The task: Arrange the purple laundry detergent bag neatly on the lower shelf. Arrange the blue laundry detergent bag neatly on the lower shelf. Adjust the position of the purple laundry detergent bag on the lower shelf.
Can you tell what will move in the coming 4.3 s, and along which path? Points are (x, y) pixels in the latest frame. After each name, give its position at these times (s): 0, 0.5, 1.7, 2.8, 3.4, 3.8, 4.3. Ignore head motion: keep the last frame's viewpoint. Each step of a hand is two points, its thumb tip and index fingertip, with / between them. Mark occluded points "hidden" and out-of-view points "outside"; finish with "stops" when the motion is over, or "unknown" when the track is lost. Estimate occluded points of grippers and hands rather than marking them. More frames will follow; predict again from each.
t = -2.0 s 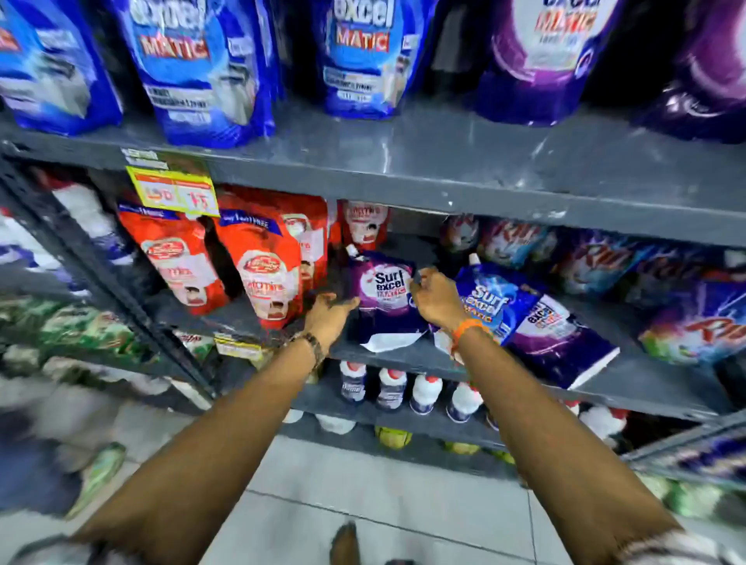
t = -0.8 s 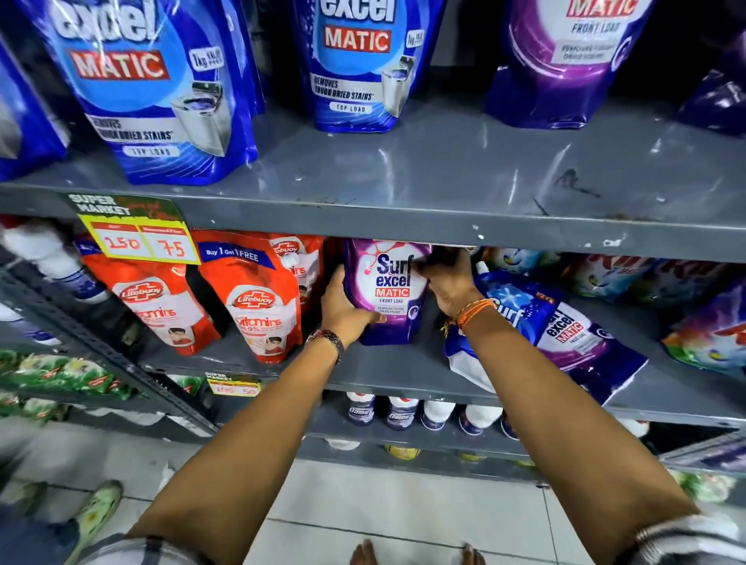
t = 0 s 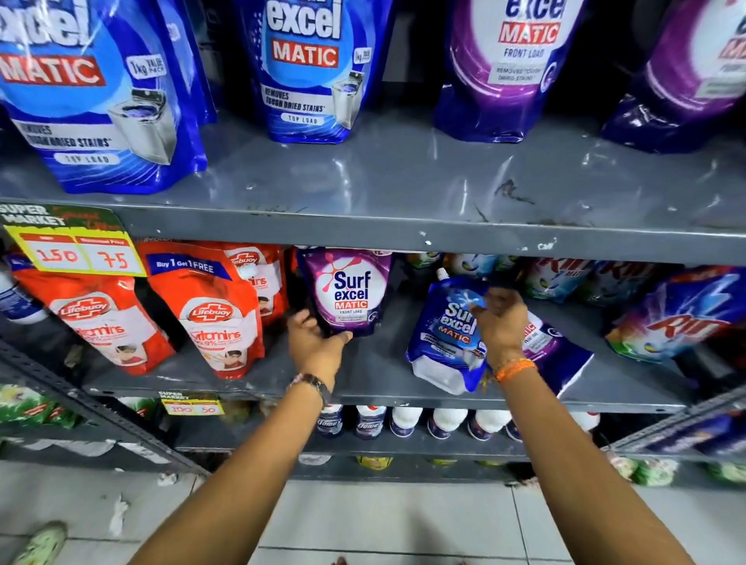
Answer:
blue Surf Excel detergent pouch: (455, 331) (454, 330) (439, 309) (445, 307) stops
purple Surf Excel detergent pouch: (550, 353) (550, 353) (550, 353) (530, 359) (560, 307) (563, 305) (569, 313)
left hand: (352, 334)/(316, 314) (440, 350)/(433, 340) (423, 345)/(406, 306) (525, 384)/(511, 357) (539, 322)/(521, 295) (527, 322)/(512, 299) (542, 338)/(524, 315)
right hand: (468, 309)/(487, 298) (485, 308)/(488, 313) (470, 307)/(480, 287) (557, 376)/(552, 362) (587, 326)/(611, 299) (584, 335)/(609, 304) (599, 333)/(601, 307)

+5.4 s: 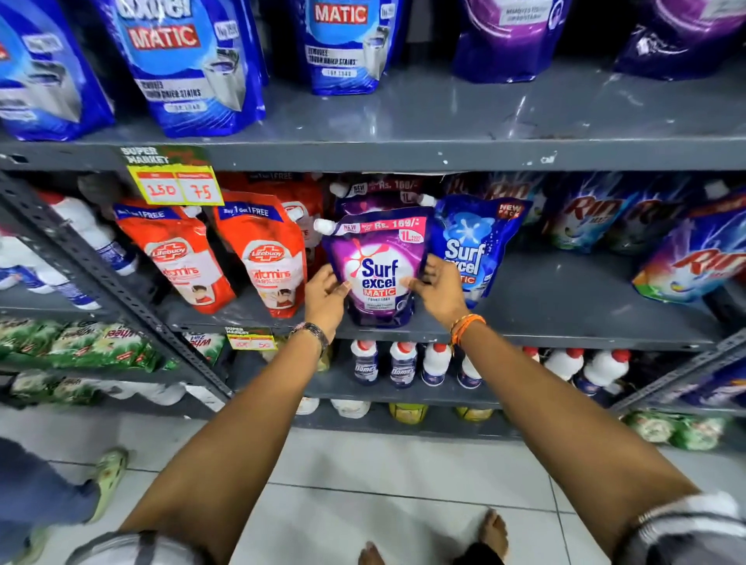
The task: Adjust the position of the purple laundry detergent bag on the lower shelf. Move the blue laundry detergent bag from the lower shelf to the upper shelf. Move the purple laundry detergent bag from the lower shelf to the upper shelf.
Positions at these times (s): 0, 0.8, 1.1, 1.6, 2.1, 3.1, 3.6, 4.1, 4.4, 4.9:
blue Surf Excel detergent pouch: (471, 245) (471, 245) (467, 248) (485, 258) (506, 287) outside outside outside stops
left hand: (349, 291)/(341, 273) (416, 328)/(414, 310) (449, 328)/(443, 304) (492, 309)/(448, 269) (496, 336)/(472, 292) (366, 105)/(339, 30) (357, 101)/(342, 32) (322, 231)/(301, 183) (369, 316)/(323, 271) (384, 321)/(350, 289)
right hand: (406, 287)/(412, 265) (494, 274)/(511, 261) (493, 246)/(490, 240) (515, 249)/(508, 245) (544, 277)/(538, 274) outside outside (491, 151)/(496, 124) (418, 259)/(434, 236) (416, 264)/(411, 269)

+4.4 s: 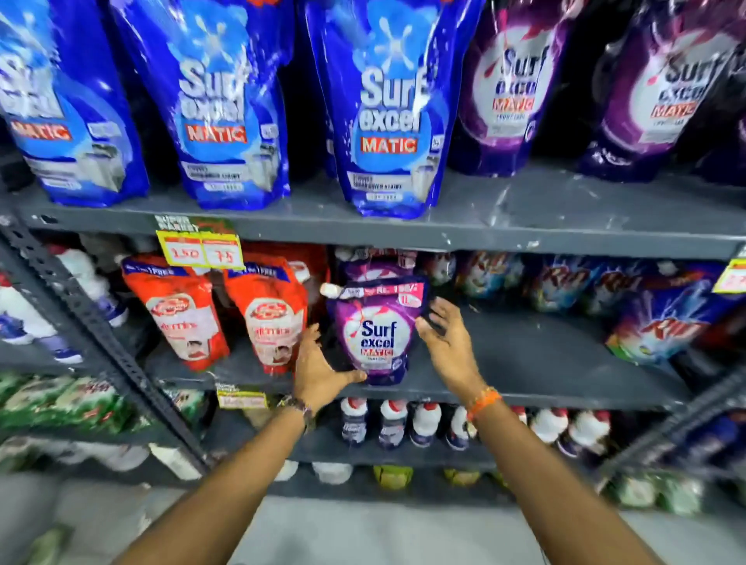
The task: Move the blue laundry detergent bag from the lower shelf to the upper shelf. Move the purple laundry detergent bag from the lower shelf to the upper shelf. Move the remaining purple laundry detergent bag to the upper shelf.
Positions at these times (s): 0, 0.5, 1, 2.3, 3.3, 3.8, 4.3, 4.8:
purple Surf Excel detergent pouch: (375, 263) (375, 263) (375, 263) (375, 263) (379, 298) (429, 349) (719, 302) outside
purple Surf Excel detergent pouch: (375, 331) (379, 334) (453, 338) (580, 95) (572, 106) stops
left hand: (369, 377)/(324, 330) (383, 382)/(349, 349) (454, 416)/(416, 357) (571, 200)/(495, 122) (381, 328)/(349, 309) (423, 394)/(395, 361) (684, 384)/(648, 328) outside/(716, 146)
right hand: (419, 323)/(432, 301) (415, 327)/(410, 332) (525, 302)/(507, 307) (691, 57)/(668, 66) (401, 295)/(400, 286) (454, 347)/(449, 342) outside outside

